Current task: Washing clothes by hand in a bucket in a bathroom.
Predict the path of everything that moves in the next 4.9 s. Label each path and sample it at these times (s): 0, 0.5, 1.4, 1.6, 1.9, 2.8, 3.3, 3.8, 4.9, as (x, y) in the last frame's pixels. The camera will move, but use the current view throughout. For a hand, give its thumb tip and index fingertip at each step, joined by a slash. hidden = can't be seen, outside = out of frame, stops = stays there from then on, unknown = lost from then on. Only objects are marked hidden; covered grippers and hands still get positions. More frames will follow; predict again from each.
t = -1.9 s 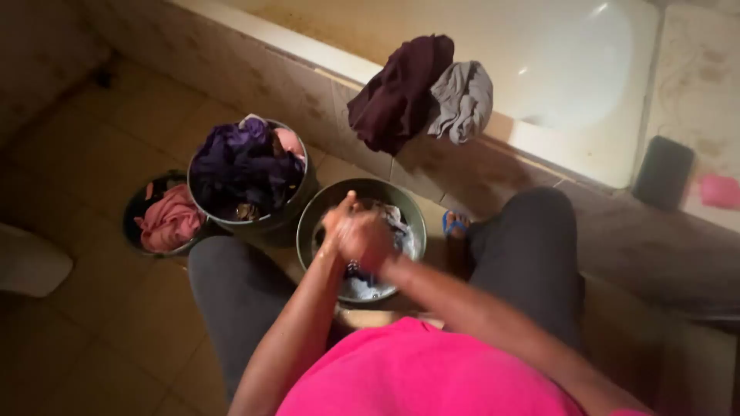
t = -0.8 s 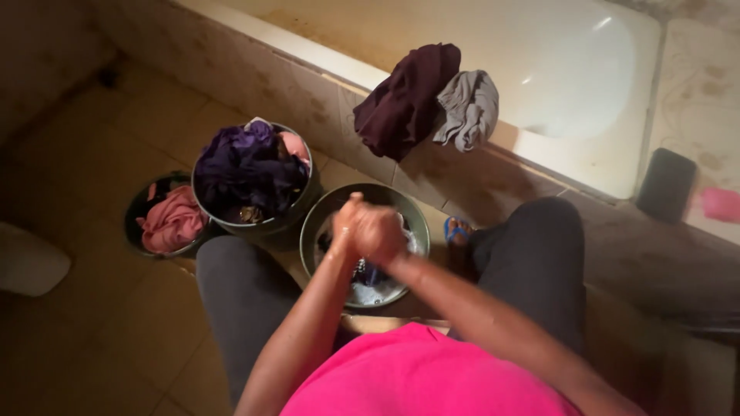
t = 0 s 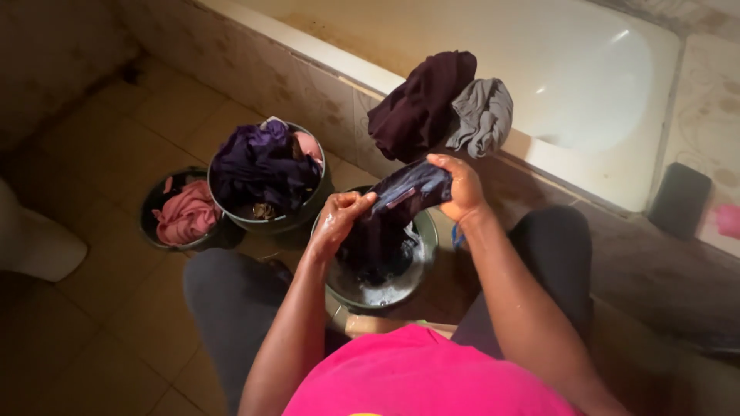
dark navy wet garment: (388, 215) (392, 252) (377, 231) (389, 243) (384, 250) (385, 234) (390, 201) (387, 246) (390, 222)
left hand: (374, 200)/(372, 216) (385, 212)/(393, 214) (383, 202)/(391, 201) (384, 209)/(390, 205) (385, 205)/(395, 208) (367, 188)/(371, 205) (366, 194)/(373, 199) (380, 206)/(394, 213) (381, 194)/(395, 204)
right hand: (429, 164)/(424, 167) (376, 205)/(380, 213) (351, 229)/(362, 232) (378, 194)/(385, 205) (378, 199)/(384, 208) (380, 189)/(384, 207) (427, 166)/(425, 163) (372, 195)/(375, 204) (410, 171)/(412, 186)

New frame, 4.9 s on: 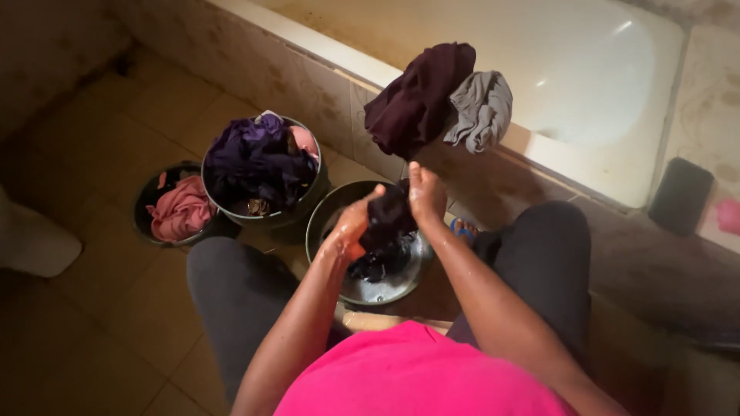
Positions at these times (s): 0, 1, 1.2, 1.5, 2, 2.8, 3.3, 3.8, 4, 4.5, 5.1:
dark navy wet garment: (390, 220) (366, 246) (388, 250) (370, 253) (379, 248) (373, 254) (360, 240) (371, 247) (376, 251) (380, 214) (377, 232)
left hand: (381, 192)/(394, 201) (359, 204)/(367, 218) (375, 211)/(385, 222) (345, 214)/(373, 219) (370, 211)/(375, 224) (366, 216)/(374, 215) (335, 200)/(363, 211) (366, 201)/(370, 209) (366, 198)/(376, 207) (343, 235)/(333, 219) (363, 209)/(361, 214)
right hand: (410, 168)/(412, 183) (368, 204)/(373, 219) (383, 197)/(387, 212) (346, 226)/(353, 222) (374, 208)/(381, 221) (364, 217)/(379, 226) (351, 243)/(353, 216) (355, 228)/(363, 225) (372, 202)/(378, 217) (418, 146)/(419, 150) (385, 198)/(397, 201)

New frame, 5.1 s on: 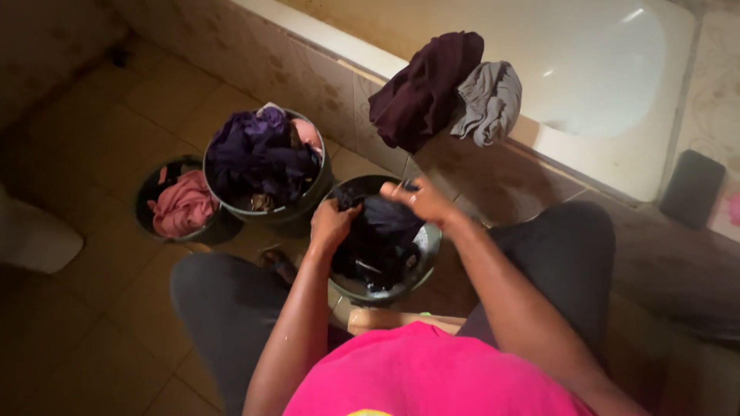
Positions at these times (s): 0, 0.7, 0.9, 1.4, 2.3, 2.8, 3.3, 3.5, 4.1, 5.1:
dark navy wet garment: (379, 229) (374, 240) (375, 241) (375, 244) (372, 250) (391, 254) (376, 228) (380, 250) (363, 251) (381, 239)
left hand: (365, 206)/(363, 210) (360, 251)/(353, 248) (364, 247)/(357, 244) (372, 218)/(379, 221) (367, 213)/(373, 214) (373, 213)/(380, 218) (353, 217)/(364, 218) (366, 210)/(376, 216) (352, 198)/(361, 207) (360, 213)/(370, 216)
right hand: (388, 194)/(400, 196) (392, 272)/(391, 269) (383, 253)/(382, 256) (373, 217)/(374, 222) (366, 219)/(373, 218) (377, 211)/(375, 219) (335, 250)/(348, 249) (372, 207)/(378, 215) (340, 234)/(354, 220) (370, 212)/(374, 198)

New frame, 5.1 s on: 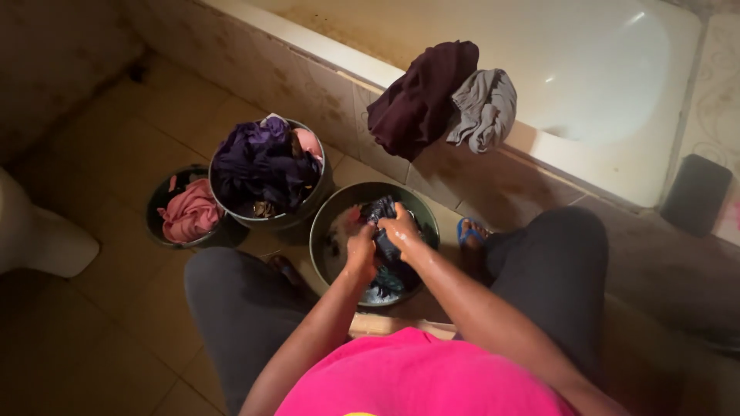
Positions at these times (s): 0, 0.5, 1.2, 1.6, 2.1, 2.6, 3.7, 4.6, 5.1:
dark navy wet garment: (390, 247) (368, 241) (384, 266) (390, 269) (384, 256) (380, 268) (379, 247) (391, 256) (370, 236)
left hand: (369, 221)/(378, 225) (347, 203)/(367, 206) (379, 223)/(382, 224) (382, 213)/(393, 216) (359, 219)/(375, 227) (373, 206)/(386, 213) (353, 209)/(369, 224) (382, 222)/(388, 230) (363, 218)/(373, 223)
right hand: (378, 221)/(382, 207) (339, 246)/(350, 231) (361, 226)/(362, 224) (370, 209)/(383, 222) (372, 202)/(377, 204) (363, 208)/(368, 223) (360, 229)/(367, 239) (387, 210)/(398, 233) (339, 260)/(347, 244)

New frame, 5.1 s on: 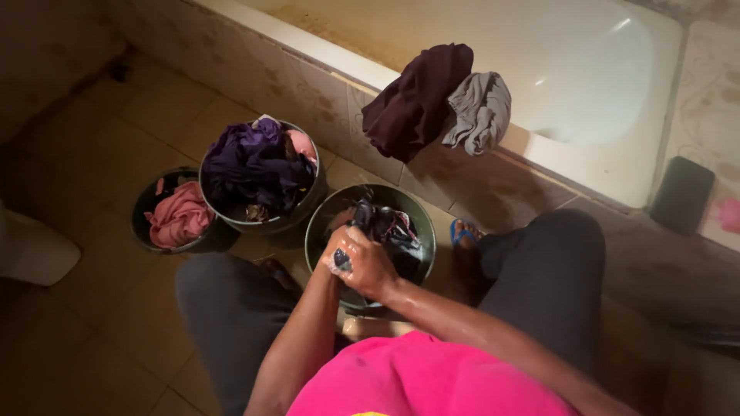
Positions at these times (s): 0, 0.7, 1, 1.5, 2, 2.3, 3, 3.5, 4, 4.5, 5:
dark navy wet garment: (363, 235) (369, 247) (361, 242) (386, 255) (373, 224) (386, 205) (378, 176) (368, 248) (378, 251) (377, 246) (357, 244)
left hand: (355, 216)/(366, 222) (338, 214)/(362, 221) (353, 215)/(364, 219) (374, 210)/(387, 219) (335, 206)/(328, 203) (349, 207)/(361, 193) (301, 177)/(301, 178) (350, 238)/(348, 234) (358, 248)/(349, 249) (363, 250)/(352, 252) (359, 213)/(375, 223)
right hand: (333, 259)/(340, 243) (347, 233)/(352, 217) (338, 248)/(359, 230) (382, 199)/(385, 220) (384, 211)/(385, 208) (394, 170)/(395, 150) (448, 146)/(461, 111) (390, 260)/(382, 250) (381, 280)/(393, 281) (381, 281)/(389, 283) (338, 245)/(343, 236)

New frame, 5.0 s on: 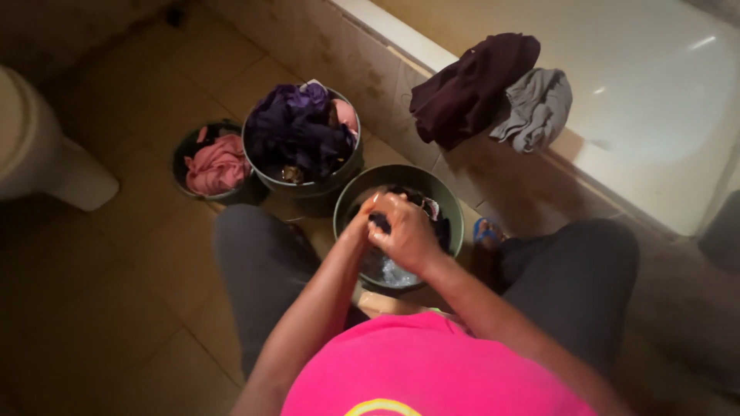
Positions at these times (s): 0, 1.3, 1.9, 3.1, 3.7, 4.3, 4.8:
dark navy wet garment: (385, 229) (396, 233) (389, 236) (392, 233) (404, 241) stops
left hand: (389, 198)/(404, 210) (382, 195)/(396, 205) (372, 190)/(387, 210) (381, 205)/(390, 207) (405, 191)/(401, 198) (390, 200)/(399, 207) (397, 208)/(409, 219)
right hand: (370, 226)/(375, 218) (380, 220)/(388, 213) (383, 219)/(392, 204) (378, 220)/(395, 219) (413, 183)/(404, 186) (400, 202)/(394, 205) (390, 208)/(401, 218)

